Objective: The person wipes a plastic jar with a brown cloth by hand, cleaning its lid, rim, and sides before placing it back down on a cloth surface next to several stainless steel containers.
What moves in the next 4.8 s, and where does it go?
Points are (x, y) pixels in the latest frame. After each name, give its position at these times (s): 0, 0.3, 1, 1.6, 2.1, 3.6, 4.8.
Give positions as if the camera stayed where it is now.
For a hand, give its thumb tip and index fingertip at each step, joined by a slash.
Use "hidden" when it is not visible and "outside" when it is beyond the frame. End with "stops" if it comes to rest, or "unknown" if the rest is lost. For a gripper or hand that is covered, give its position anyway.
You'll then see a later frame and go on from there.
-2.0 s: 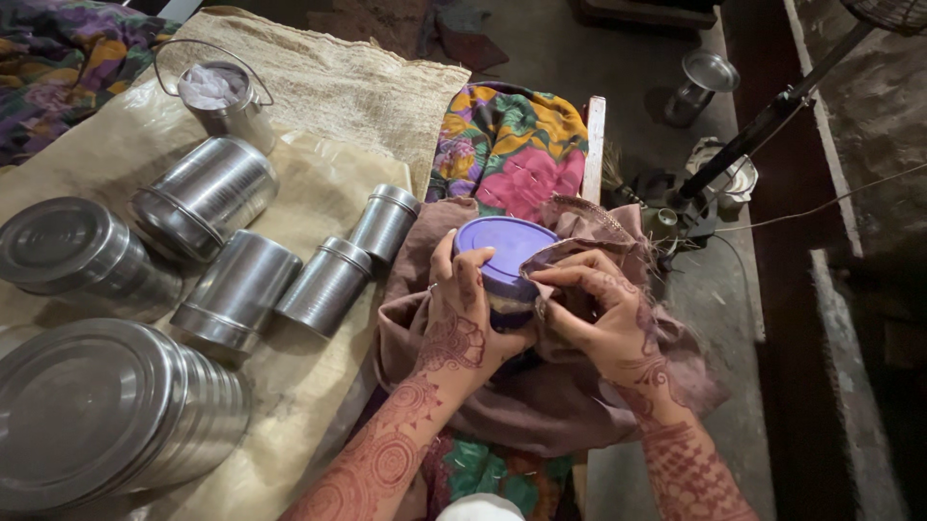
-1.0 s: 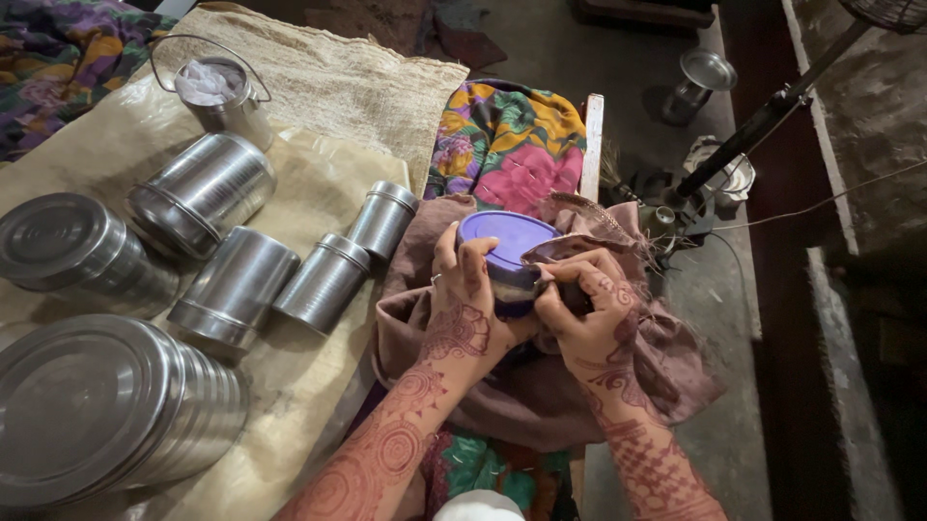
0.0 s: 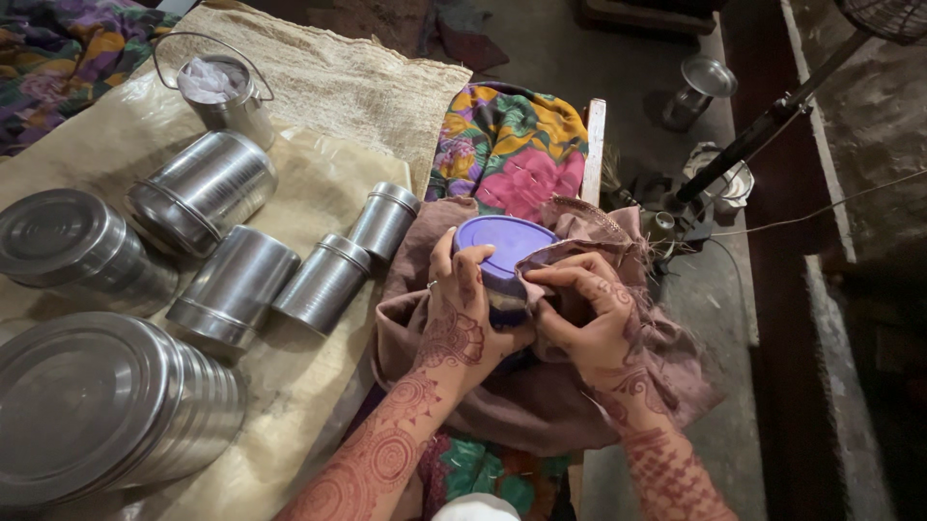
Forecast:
plastic jar with purple lid: (503, 269) (503, 267) (518, 252) (512, 261) (511, 262) (508, 265) (508, 255)
left hand: (536, 328)/(486, 243) (540, 311)/(485, 237) (558, 303)/(511, 221) (546, 318)/(500, 236) (542, 323)/(496, 240) (541, 324)/(494, 244) (542, 306)/(497, 231)
right hand: (537, 302)/(535, 273) (535, 299)/(535, 272) (558, 274)/(562, 251) (576, 277)/(566, 269) (545, 299)/(542, 270) (551, 297)/(543, 275) (537, 286)/(542, 264)

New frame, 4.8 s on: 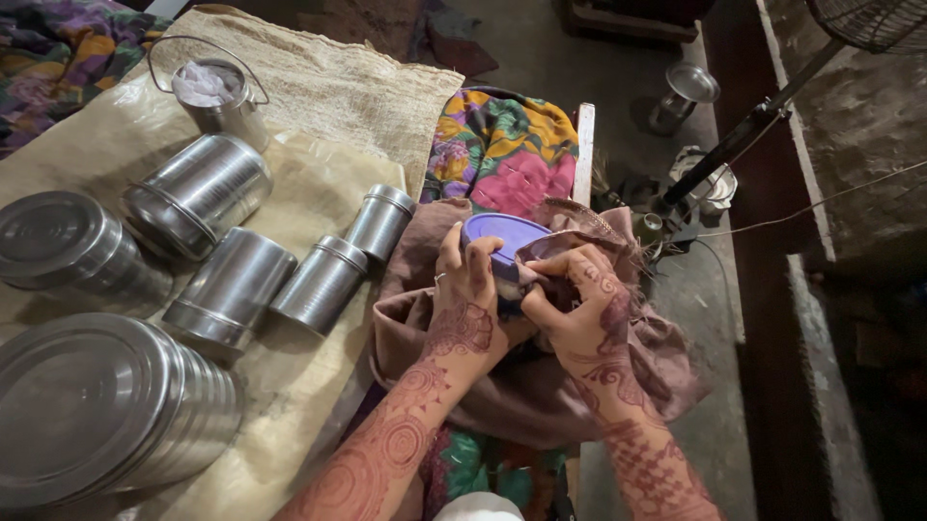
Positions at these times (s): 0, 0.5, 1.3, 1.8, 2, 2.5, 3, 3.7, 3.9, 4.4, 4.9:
plastic jar with purple lid: (505, 260) (515, 257) (524, 266) (516, 268) (514, 269) (513, 267) stops
brown cloth: (547, 356) (550, 354) (564, 346) (563, 345) (561, 347) (549, 357) (554, 355) (548, 357) (550, 358) (561, 348) (556, 355)
left hand: (539, 310)/(494, 236) (550, 308)/(508, 228) (549, 330)/(517, 243) (548, 325)/(503, 244) (548, 331)/(502, 246) (550, 327)/(504, 246) (553, 329)/(515, 244) (554, 324)/(511, 243) (554, 322)/(516, 238) (551, 330)/(514, 242) (555, 332)/(516, 243)
right hand: (534, 291)/(539, 269) (545, 285)/(550, 263) (586, 268)/(581, 259) (573, 283)/(567, 263) (552, 297)/(550, 270) (541, 304)/(539, 275) (568, 278)/(570, 271) (543, 302)/(546, 273) (547, 291)/(551, 267) (581, 274)/(576, 273) (549, 296)/(547, 270)

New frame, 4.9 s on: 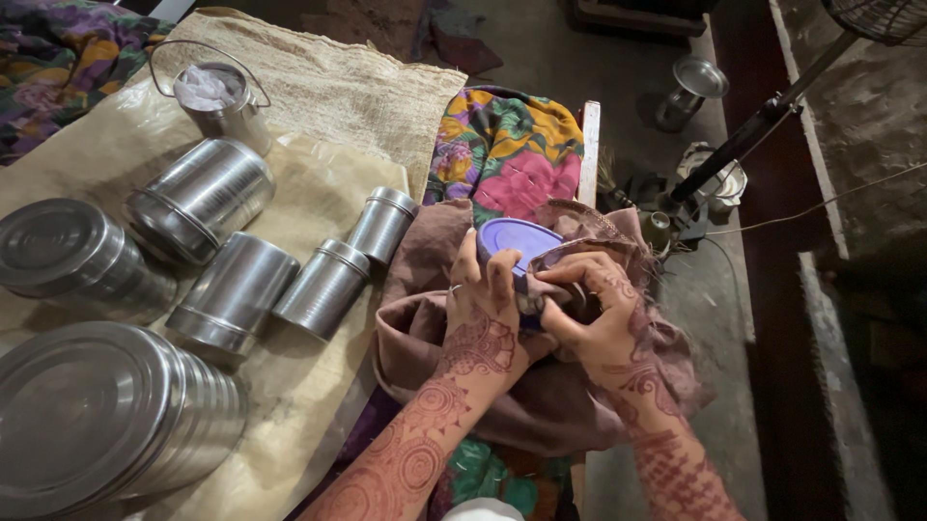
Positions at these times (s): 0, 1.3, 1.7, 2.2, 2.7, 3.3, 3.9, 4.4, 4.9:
left hand: (554, 338)/(513, 249) (559, 319)/(523, 238) (555, 329)/(538, 237) (571, 342)/(529, 248) (562, 340)/(525, 243) (561, 340)/(522, 244) (560, 322)/(535, 237) (563, 341)/(529, 250) (572, 331)/(524, 248)
right hand: (547, 303)/(546, 276) (545, 287)/(551, 269) (573, 272)/(579, 264) (577, 289)/(569, 279) (557, 306)/(556, 276) (556, 301)/(554, 278) (564, 288)/(569, 267) (592, 273)/(583, 266) (555, 304)/(553, 276)

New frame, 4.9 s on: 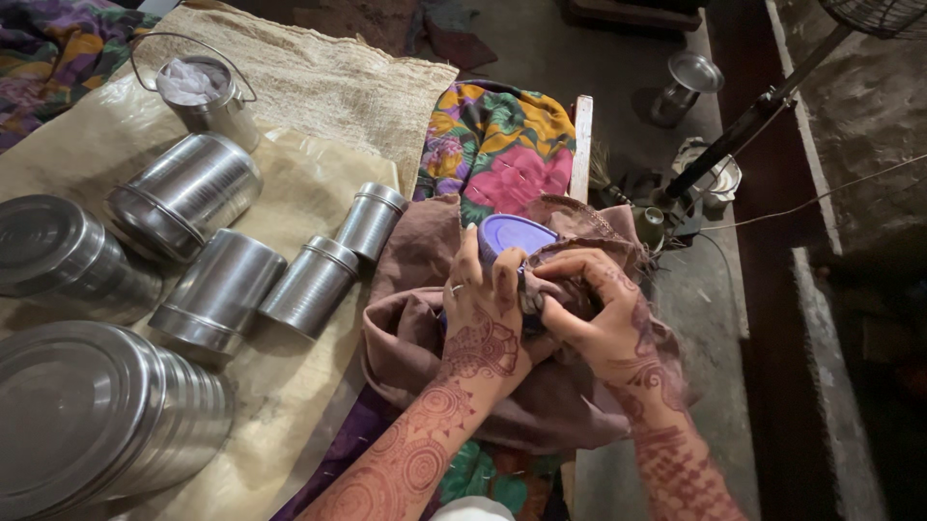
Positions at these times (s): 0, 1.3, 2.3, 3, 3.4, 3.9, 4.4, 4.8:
plastic jar with purple lid: (513, 265) (519, 266) (540, 280) (525, 286) (510, 288) (502, 290) (532, 293) (534, 293)
brown cloth: (556, 360) (557, 361) (568, 358) (564, 353) (544, 352) (526, 356) (565, 361) (563, 363)
left hand: (565, 330)/(517, 245) (565, 285)/(558, 224) (569, 331)/(535, 257) (553, 352)/(490, 254) (533, 365)/(454, 261) (547, 371)/(472, 263) (561, 369)/(485, 250) (555, 367)/(477, 252)
right hand: (547, 302)/(545, 274) (571, 270)/(584, 259) (650, 261)/(640, 260) (600, 309)/(581, 286) (552, 357)/(523, 335) (507, 305)/(496, 268) (581, 291)/(575, 266) (600, 344)/(574, 328)

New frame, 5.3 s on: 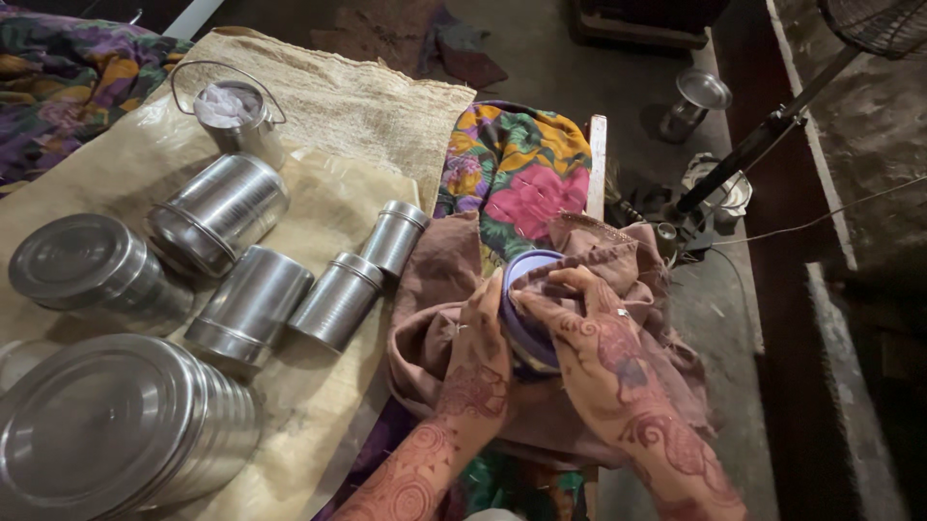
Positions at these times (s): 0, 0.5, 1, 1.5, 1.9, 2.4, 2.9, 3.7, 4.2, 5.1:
plastic jar with purple lid: (533, 311) (554, 318) (539, 317) (550, 317) (555, 320) (547, 312) (543, 309) (797, 241) (713, 203) hidden
brown cloth: (555, 376) (564, 389) (583, 379) (588, 386) (580, 391) (581, 383) (583, 375) (596, 325) (584, 362) (586, 375)
left hand: (554, 375)/(495, 280) (581, 386)/(513, 275) (561, 385)/(481, 267) (566, 387)/(495, 261) (564, 388)/(518, 262) (553, 387)/(506, 257) (558, 370)/(491, 251) (829, 294)/outside (735, 293)/(671, 119) unknown
right hand: (554, 327)/(521, 295) (604, 295)/(575, 265) (667, 316)/(650, 295) (669, 314)/(649, 277) (621, 332)/(586, 286) (636, 340)/(610, 312) (655, 327)/(644, 301) (776, 341)/(732, 322) (773, 348)/(719, 351) (716, 303)/(728, 303)

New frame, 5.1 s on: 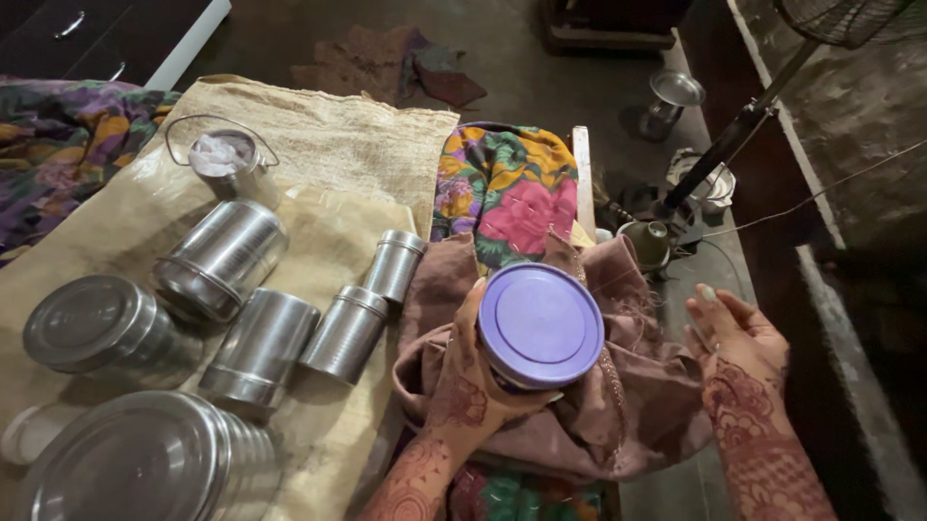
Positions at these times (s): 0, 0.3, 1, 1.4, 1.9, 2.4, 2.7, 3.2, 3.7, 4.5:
brown cloth: (587, 382) (587, 382) (584, 378) (585, 378) (588, 377) (580, 382) (574, 388) (569, 399) (547, 391) (539, 384)
right hand: (703, 297)/(714, 295) (699, 283)/(661, 282) (657, 347)/(680, 330) (666, 325)/(678, 316) (656, 296)/(658, 289) (605, 312)/(601, 288) (575, 336)/(575, 277) (598, 371)/(556, 306) (567, 425)/(519, 316) (528, 370)/(537, 282)

